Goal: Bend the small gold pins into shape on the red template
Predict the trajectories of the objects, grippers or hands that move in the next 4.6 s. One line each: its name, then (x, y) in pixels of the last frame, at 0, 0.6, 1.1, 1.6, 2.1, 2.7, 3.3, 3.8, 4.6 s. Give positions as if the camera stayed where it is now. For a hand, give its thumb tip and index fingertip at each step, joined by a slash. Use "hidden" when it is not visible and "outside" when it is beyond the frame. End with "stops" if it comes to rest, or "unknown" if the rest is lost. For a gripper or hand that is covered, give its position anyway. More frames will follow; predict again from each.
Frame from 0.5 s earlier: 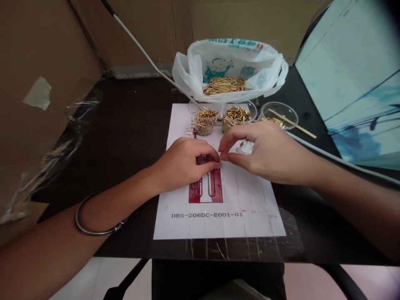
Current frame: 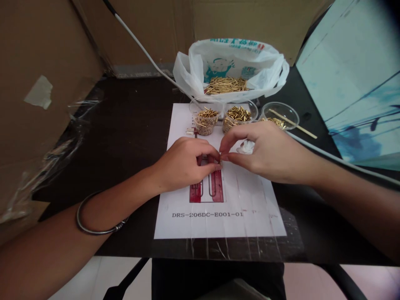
crumpled white tissue: (246, 148) (245, 147) (246, 147) (246, 150) (245, 152) (243, 153) (244, 151) (241, 157) (248, 148)
left hand: (220, 166)/(219, 164) (220, 164)/(220, 164) (219, 165)/(221, 167) (222, 167)/(223, 170) (221, 166)/(223, 168) (220, 164)/(222, 166) (217, 158)/(221, 161) (213, 166)/(220, 164) (222, 160)/(221, 161)

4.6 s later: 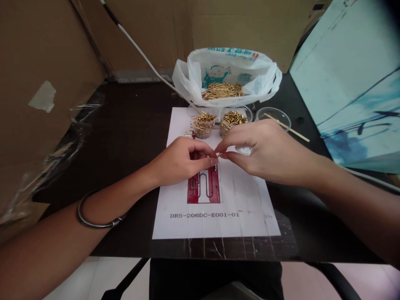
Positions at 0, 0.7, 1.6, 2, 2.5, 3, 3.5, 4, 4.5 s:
crumpled white tissue: (242, 151) (243, 151) hidden hidden hidden (234, 123) (241, 135) hidden hidden
small gold pin: hidden hidden hidden hidden (199, 115) (207, 141) (215, 148) hidden hidden
left hand: (218, 162)/(218, 163) (216, 156)/(218, 162) (219, 162)/(219, 166) (219, 162)/(219, 167) (219, 162)/(217, 169) (219, 151)/(221, 146) (215, 145)/(223, 158) (211, 157)/(212, 161) (212, 152)/(215, 160)
right hand: (230, 151)/(220, 160) (231, 153)/(224, 158) (226, 86)/(226, 85) (206, 116)/(201, 117) (203, 112)/(201, 116) (219, 134)/(214, 141) (219, 148)/(221, 148) (240, 116)/(232, 116) (235, 117)/(228, 118)

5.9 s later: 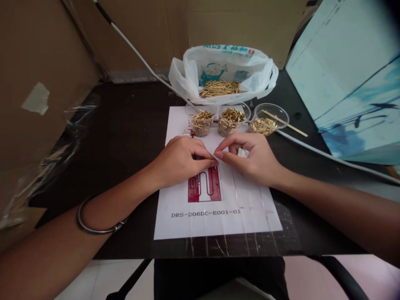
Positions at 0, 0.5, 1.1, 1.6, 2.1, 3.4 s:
crumpled white tissue: (243, 152) (240, 156) (240, 157) stops

